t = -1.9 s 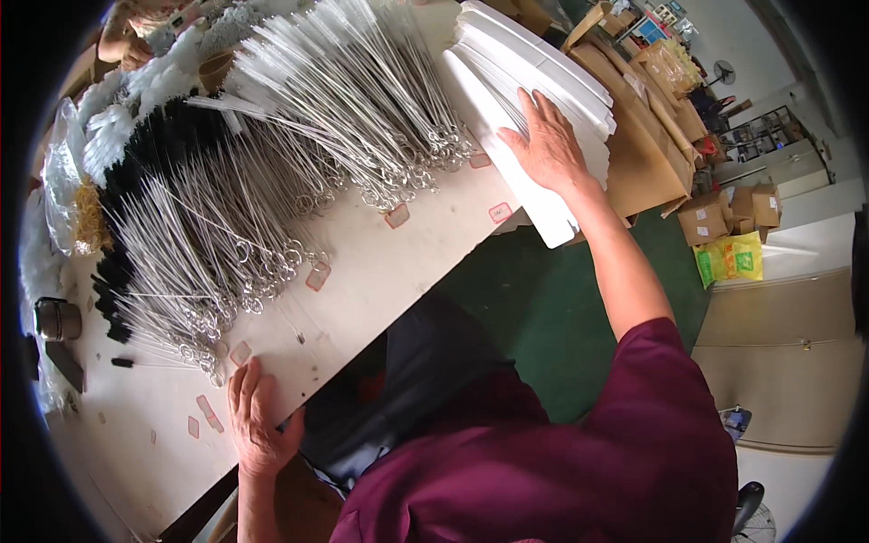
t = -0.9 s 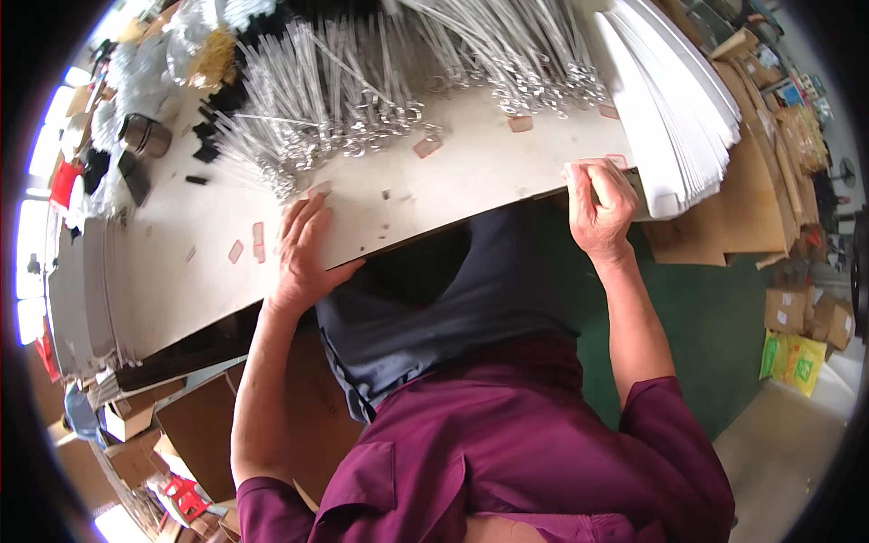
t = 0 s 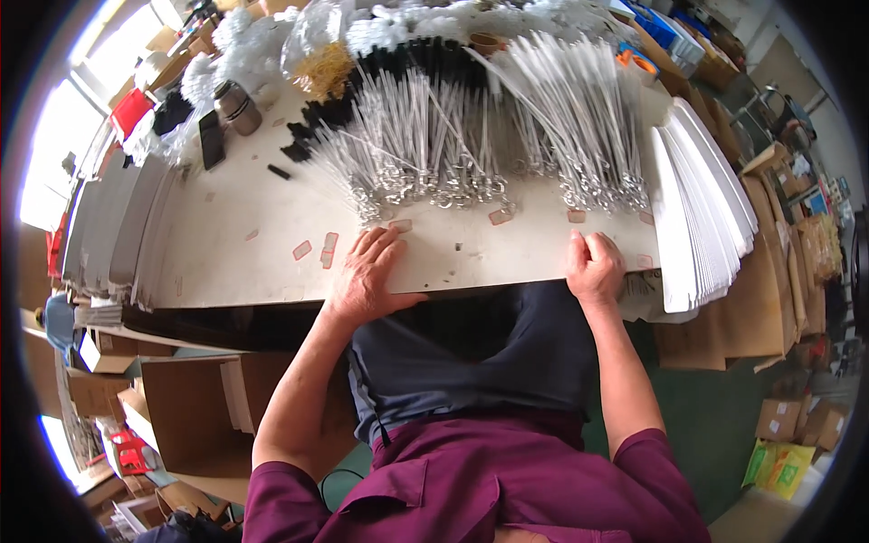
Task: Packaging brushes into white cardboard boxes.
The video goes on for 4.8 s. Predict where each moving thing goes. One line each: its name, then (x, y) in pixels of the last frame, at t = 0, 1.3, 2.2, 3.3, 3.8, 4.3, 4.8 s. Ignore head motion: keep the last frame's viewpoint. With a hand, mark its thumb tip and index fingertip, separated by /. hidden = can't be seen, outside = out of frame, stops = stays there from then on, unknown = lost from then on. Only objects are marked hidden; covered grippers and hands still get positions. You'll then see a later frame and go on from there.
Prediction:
long white cardboard box: (672, 221) (672, 221) (682, 219) (423, 278) (409, 278) (402, 275) (408, 271)
left hand: (414, 298)/(402, 243) (341, 247)/(342, 240) (355, 250)/(356, 242) (471, 294)/(470, 244) (459, 292)/(459, 243) (449, 287)/(456, 237) (447, 285)/(454, 242)
right hand: (574, 232)/(584, 255) (622, 257)/(635, 250) (687, 280)/(720, 256) (524, 272)/(517, 240) (504, 280)/(516, 248) (503, 269)/(509, 252) (521, 250)/(502, 259)

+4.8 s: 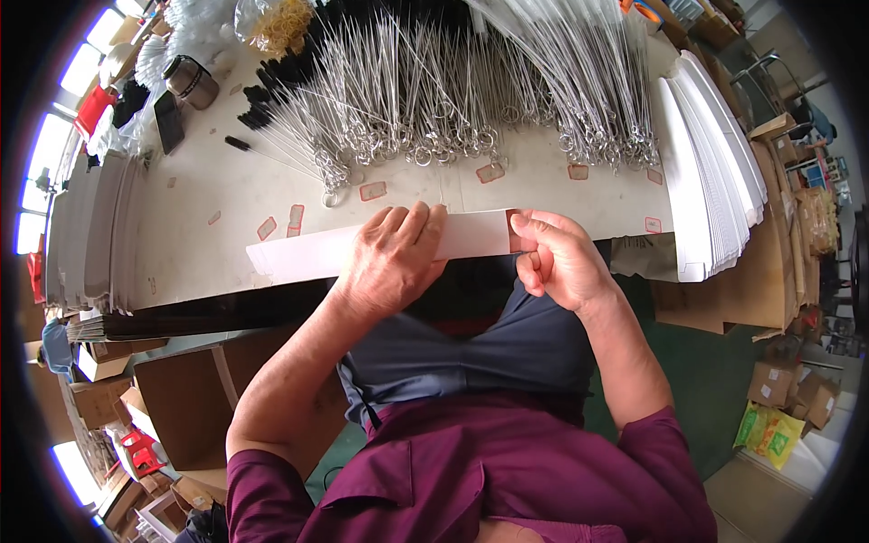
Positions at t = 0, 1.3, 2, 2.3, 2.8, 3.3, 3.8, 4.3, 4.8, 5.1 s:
long white cardboard box: (387, 244) (435, 230) (438, 223) (445, 231) (453, 231) (426, 297) (442, 293) (442, 302) (447, 306) (448, 308)
left hand: (433, 256)/(439, 207) (428, 259)/(420, 203) (422, 251)/(407, 204) (442, 278)/(424, 212) (374, 272)/(346, 221) (462, 315)/(454, 263) (451, 318)/(433, 266) (461, 318)/(449, 259) (471, 319)/(452, 276) (472, 317)/(439, 268)
right hand: (519, 217)/(496, 225) (485, 251)/(479, 203) (494, 243)/(480, 205) (446, 276)/(445, 212) (530, 249)/(550, 192) (509, 277)/(490, 248) (481, 292)/(491, 260) (466, 298)/(467, 293) (467, 294)/(469, 265) (463, 297)/(462, 284)

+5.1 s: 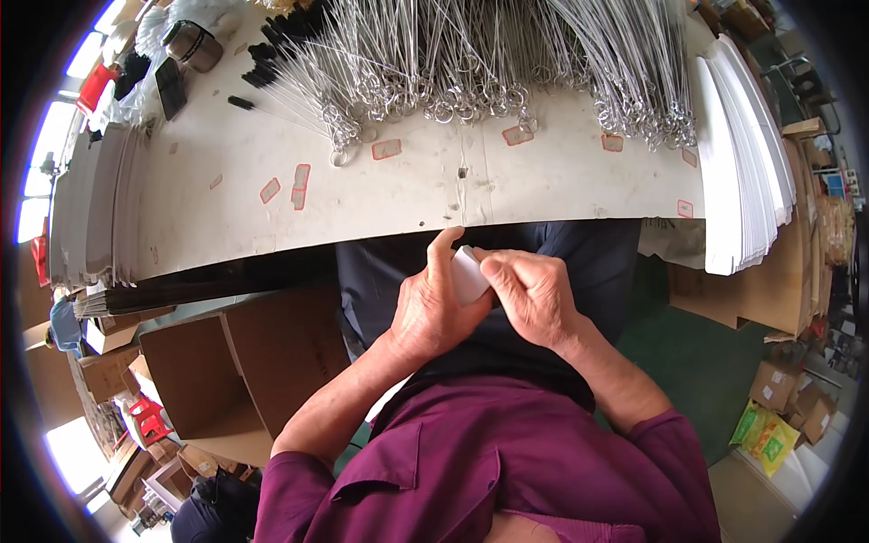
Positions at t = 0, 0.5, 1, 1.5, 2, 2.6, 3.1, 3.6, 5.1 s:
long white cardboard box: (466, 280) (475, 281) (476, 285) (476, 291) (466, 286) (460, 288) (461, 288) (468, 294) (217, 216)
left hand: (489, 289)/(456, 234) (493, 292)/(468, 259) (490, 296)/(469, 255) (487, 299)/(470, 258) (486, 291)/(466, 252) (475, 288)/(459, 254) (482, 292)/(463, 253) (484, 291)/(469, 265) (233, 201)/(216, 209)
right hand: (482, 267)/(481, 254) (489, 256)/(489, 259) (485, 255)/(490, 267) (480, 263)/(489, 271) (474, 285)/(479, 246) (468, 289)/(471, 248) (477, 289)/(477, 251) (481, 285)/(472, 253) (509, 169)/(510, 163)

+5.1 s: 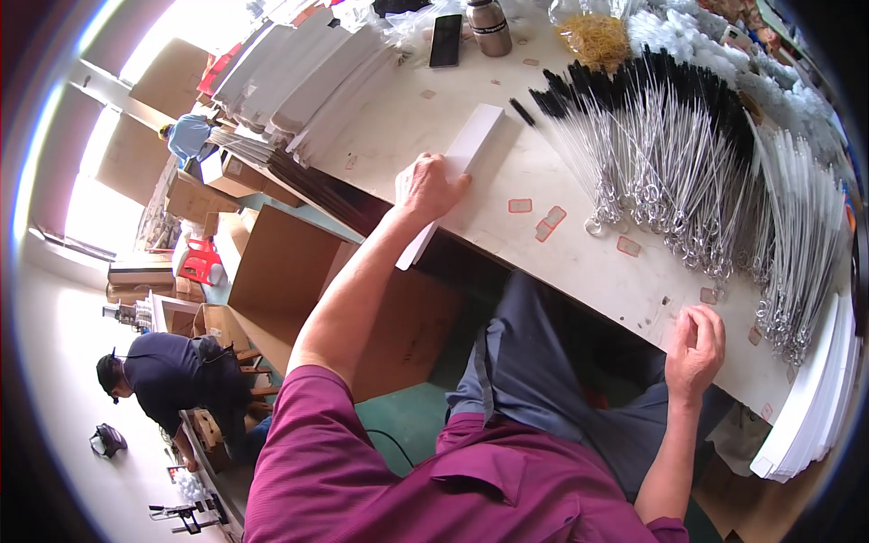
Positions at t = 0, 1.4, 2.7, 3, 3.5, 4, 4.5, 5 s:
long white cardboard box: (449, 179) (449, 159) (452, 155) (453, 154) (460, 159) (460, 159) (467, 152) (466, 163)
left hand: (468, 179)/(443, 170) (456, 155)/(437, 139) (455, 155)/(438, 142) (454, 160)/(437, 144) (563, 205)/(558, 185) (597, 225)/(587, 207) (474, 160)/(453, 141) (418, 167)/(409, 163)

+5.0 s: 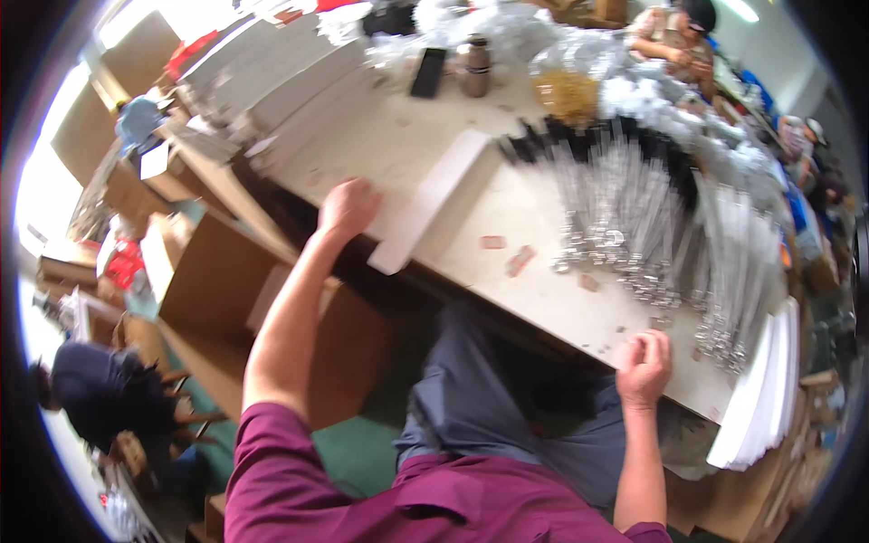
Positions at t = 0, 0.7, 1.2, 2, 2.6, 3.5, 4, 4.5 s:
left hand: (378, 196)/(367, 191) (349, 234)/(346, 229) (405, 397)/(398, 392) (417, 419)/(411, 415) (394, 478)/(387, 475) (380, 498)/(373, 495) (377, 435)/(372, 433) (378, 404)/(373, 402)
right hand: (637, 341)/(640, 339) (633, 344)/(639, 343) (629, 343)/(635, 342) (496, 416)/(505, 417) (483, 463)/(492, 468) (479, 485)/(489, 492) (477, 428)/(486, 433) (494, 392)/(501, 392)

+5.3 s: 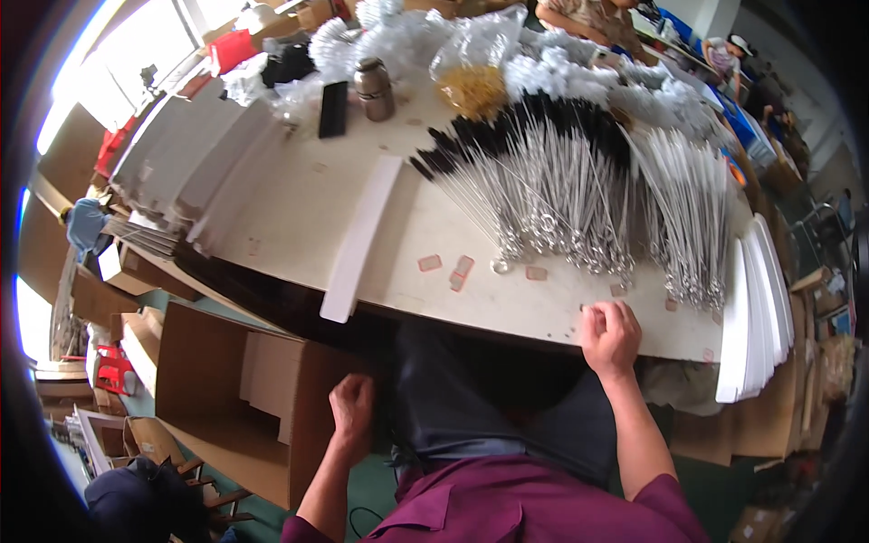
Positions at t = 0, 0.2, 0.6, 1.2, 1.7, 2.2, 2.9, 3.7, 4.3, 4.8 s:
bunch of black-tipped wire brushes: hidden hidden hidden (466, 210) (461, 171) (424, 114) (561, 196) (640, 265) (673, 332) (707, 313)
left hand: (372, 381)/(373, 383) (452, 325)/(449, 319) (496, 244)/(489, 231) (505, 228)/(481, 236) (466, 189)/(461, 195) (404, 46)/(401, 52) (555, 76)/(551, 91) (633, 152)/(629, 187) (646, 445)/(656, 433) (611, 389)/(632, 381)
right hand: (591, 311)/(598, 313) (591, 311)/(598, 314) (592, 310)/(599, 313) (589, 312)/(596, 314) (589, 315)/(593, 316) (588, 313)/(593, 314) (608, 301)/(604, 302) (639, 315)/(646, 298) (681, 325)/(632, 313) (705, 312)/(687, 301)

